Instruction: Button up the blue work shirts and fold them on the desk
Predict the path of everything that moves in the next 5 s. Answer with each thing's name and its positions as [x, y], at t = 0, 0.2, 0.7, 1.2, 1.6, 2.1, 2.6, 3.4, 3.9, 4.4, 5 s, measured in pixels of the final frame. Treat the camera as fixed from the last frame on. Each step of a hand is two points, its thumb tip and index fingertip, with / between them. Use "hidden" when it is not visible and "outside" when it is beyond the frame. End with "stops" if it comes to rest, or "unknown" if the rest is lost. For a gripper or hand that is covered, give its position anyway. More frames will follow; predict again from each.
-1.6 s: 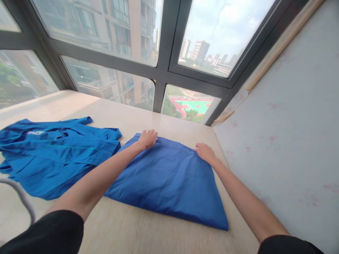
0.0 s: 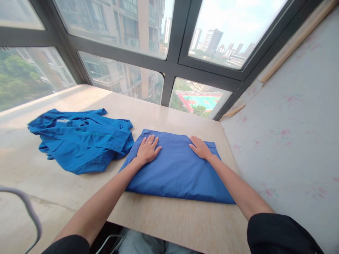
blue work shirt with yellow reflective stripes: [175, 166] [175, 166] [175, 166] [175, 166] [175, 166] [176, 170] [177, 171] [179, 174] [185, 176] [185, 182] [159, 181]
left hand: [161, 147]/[158, 138] [153, 150]/[151, 142] [152, 157]/[150, 150] [151, 165]/[151, 156] [126, 164]/[130, 161] [116, 188]/[110, 183] [109, 188]/[110, 188] [129, 171]/[127, 170] [158, 196]/[159, 171] [160, 213]/[158, 188] [163, 227]/[175, 197]
right hand: [190, 145]/[189, 138] [193, 146]/[191, 140] [178, 162]/[179, 149] [192, 183]/[190, 171] [207, 184]/[206, 172] [208, 186]/[207, 174] [210, 191]/[208, 177] [196, 185]/[195, 172] [137, 152]/[148, 144] [156, 148]/[158, 146] [156, 135]/[160, 134]

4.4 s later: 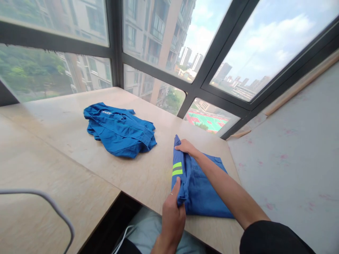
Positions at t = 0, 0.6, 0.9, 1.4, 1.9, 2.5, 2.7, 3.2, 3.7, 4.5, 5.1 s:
blue work shirt with yellow reflective stripes: [197, 182] [181, 174] [185, 182] [185, 183] [186, 182] [189, 183] [189, 182] [187, 184] [189, 188] [190, 200] [188, 203]
left hand: [180, 199]/[181, 178] [193, 198]/[204, 177] [204, 223]/[213, 207] [197, 224]/[213, 219] [213, 239]/[214, 233] [167, 208]/[170, 184] [167, 201]/[173, 180] [157, 200]/[174, 197] [175, 191]/[176, 184] [195, 172]/[188, 159] [195, 171]/[189, 159]
right hand: [176, 149]/[177, 148] [182, 137]/[185, 137] [198, 158]/[199, 156] [200, 164]/[199, 163] [204, 165]/[204, 162] [205, 177]/[209, 164] [189, 174]/[194, 161] [191, 179]/[194, 169] [192, 187]/[192, 173] [199, 187]/[198, 174] [195, 177]/[198, 166]

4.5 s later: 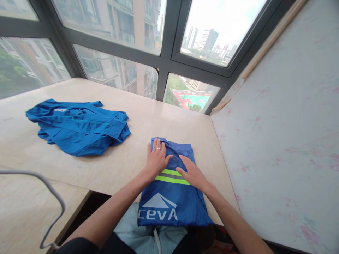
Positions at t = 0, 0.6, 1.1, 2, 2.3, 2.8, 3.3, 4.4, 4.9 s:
blue work shirt with yellow reflective stripes: [173, 181] [172, 183] [173, 185] [173, 168] [173, 168] [173, 167] [181, 160] [183, 163] [187, 169]
right hand: [177, 168]/[177, 155] [175, 159]/[178, 147] [176, 157]/[181, 146] [176, 149]/[180, 140] [176, 150]/[180, 140] [176, 149]/[181, 140] [185, 145]/[190, 138] [180, 167]/[183, 152] [189, 176]/[191, 162]

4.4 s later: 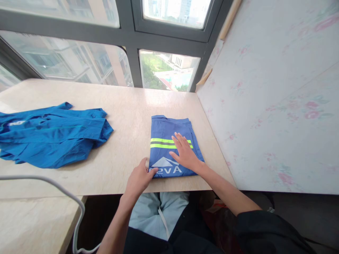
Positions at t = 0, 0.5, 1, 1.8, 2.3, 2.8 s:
blue work shirt with yellow reflective stripes: [174, 146] [179, 151] [198, 144] stops
left hand: [155, 167]/[149, 159] [165, 175]/[157, 163] [183, 164]/[177, 166] [186, 170]/[183, 177] [180, 171]/[181, 178] [185, 173]/[183, 178]
right hand: [171, 151]/[171, 136] [181, 156]/[181, 144] [203, 146]/[204, 137] stops

